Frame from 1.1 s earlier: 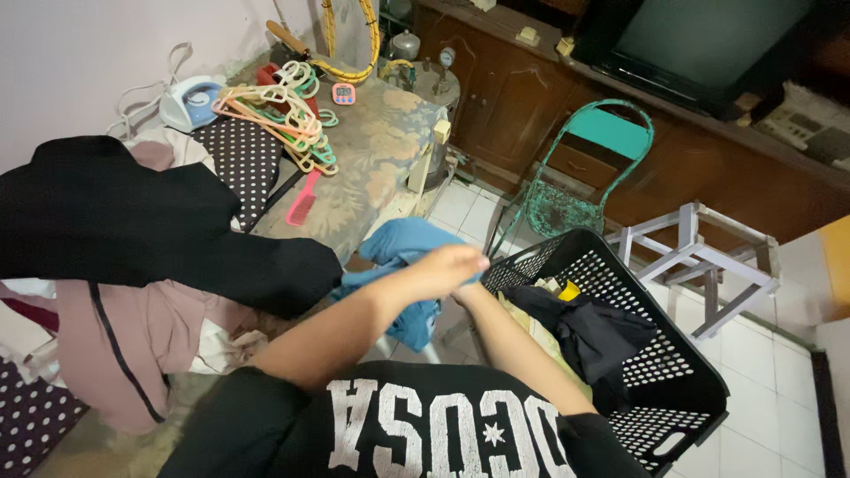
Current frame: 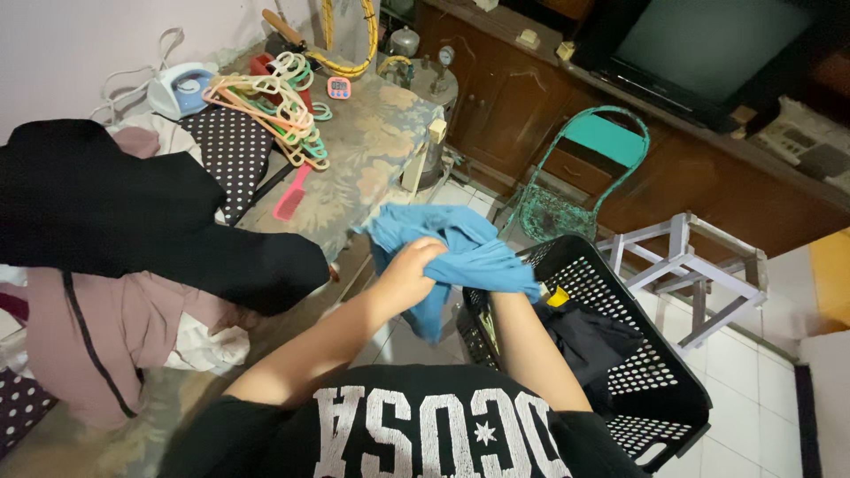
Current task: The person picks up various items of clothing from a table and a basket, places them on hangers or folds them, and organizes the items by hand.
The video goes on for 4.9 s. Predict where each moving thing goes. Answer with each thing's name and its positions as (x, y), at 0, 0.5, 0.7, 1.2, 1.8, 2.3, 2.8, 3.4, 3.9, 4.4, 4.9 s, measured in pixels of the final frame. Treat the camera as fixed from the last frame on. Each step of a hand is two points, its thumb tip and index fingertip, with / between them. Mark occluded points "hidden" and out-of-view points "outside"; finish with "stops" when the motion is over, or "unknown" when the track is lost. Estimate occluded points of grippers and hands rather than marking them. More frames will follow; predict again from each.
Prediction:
blue shirt: (449, 252) (461, 271) (454, 265) (448, 271) (400, 283) (448, 248) (479, 241) (389, 227) (420, 241) (388, 230) (210, 214)
left hand: (433, 272)/(449, 253) (436, 295)/(435, 265) (413, 270)/(424, 259) (464, 321)/(470, 314) (358, 227)/(357, 235) (371, 198)/(362, 190) (449, 256)/(454, 253) (244, 193)/(247, 183) (217, 216)/(222, 216) (130, 203)/(135, 194) (20, 136)/(44, 120)
right hand: (445, 247)/(448, 216) (467, 230)/(468, 207) (455, 237)/(453, 218) (434, 241)/(427, 227) (406, 246)/(395, 244) (525, 205)/(507, 201) (516, 189)/(510, 193) (546, 219)/(534, 220) (669, 212)/(665, 197) (672, 218)/(675, 215) (413, 170)/(413, 155)

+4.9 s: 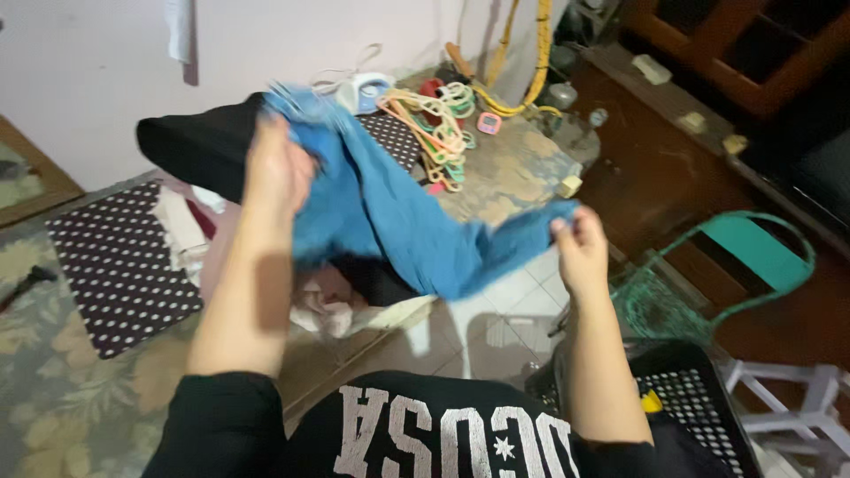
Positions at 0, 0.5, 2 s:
blue shirt: (385, 212) (253, 136) (446, 221)
left hand: (271, 112)/(289, 103) (269, 150)/(216, 120) (530, 304)/(537, 305)
right hand: (557, 223)/(561, 209) (422, 231)/(421, 221) (656, 463)/outside

